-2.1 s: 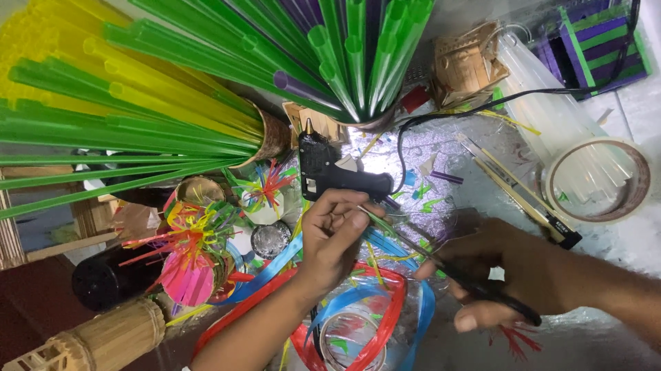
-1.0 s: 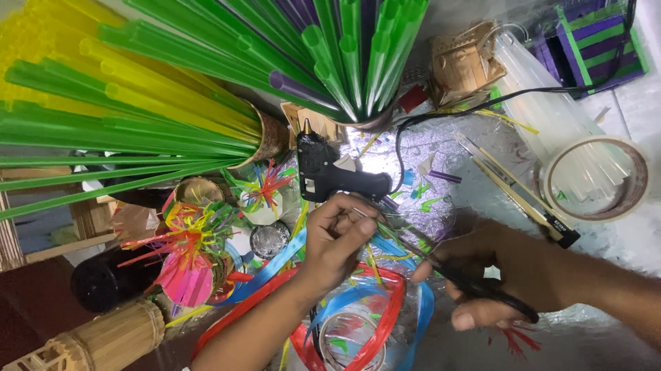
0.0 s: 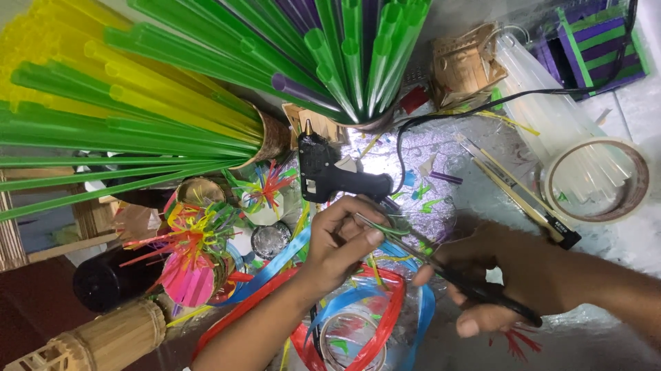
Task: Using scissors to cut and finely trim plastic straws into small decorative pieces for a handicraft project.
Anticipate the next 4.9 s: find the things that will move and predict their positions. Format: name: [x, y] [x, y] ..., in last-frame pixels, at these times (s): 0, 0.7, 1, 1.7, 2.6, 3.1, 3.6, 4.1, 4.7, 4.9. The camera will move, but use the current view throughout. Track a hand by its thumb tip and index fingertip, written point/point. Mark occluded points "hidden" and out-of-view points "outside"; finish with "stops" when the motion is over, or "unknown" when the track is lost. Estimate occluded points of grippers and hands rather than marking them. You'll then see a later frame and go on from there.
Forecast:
black-handled scissors: [447, 272] [460, 283] [464, 281] [459, 282] [460, 281] [457, 279] stops
small fringed green straw piece: [384, 229] [345, 199] [355, 204] [362, 216] stops
left hand: [380, 233]/[380, 223] [339, 210]/[335, 202] [347, 215]/[343, 208] [356, 222]/[347, 217] [352, 216]/[349, 214] stops
right hand: [457, 328]/[417, 283] [477, 344]/[431, 299] [477, 339]/[433, 299] [466, 335]/[426, 290] [468, 332]/[429, 291] [464, 332]/[429, 288] [463, 329]/[427, 287] [458, 328]/[422, 285] stops

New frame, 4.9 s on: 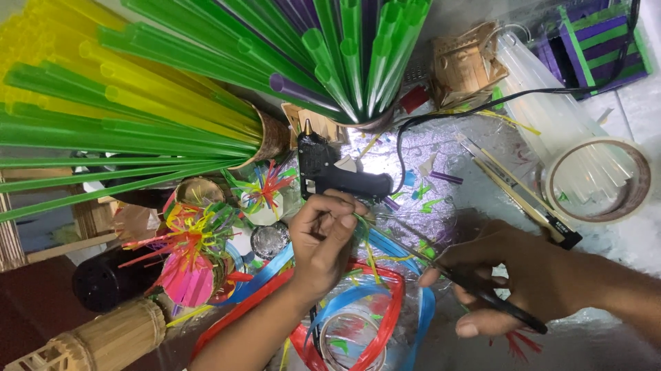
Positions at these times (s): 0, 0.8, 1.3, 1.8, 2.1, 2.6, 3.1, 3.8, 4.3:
small fringed green straw piece: [364, 221] [365, 221] [368, 223] [369, 223] [370, 223] [372, 223] [376, 225] stops
left hand: [351, 217]/[350, 215] [352, 219]/[351, 215] [357, 221]/[359, 217] [357, 219]/[357, 217] [358, 220]/[358, 218] [362, 222]/[359, 212] [366, 225]/[363, 209] [366, 222]/[363, 208] [372, 224]/[366, 206]

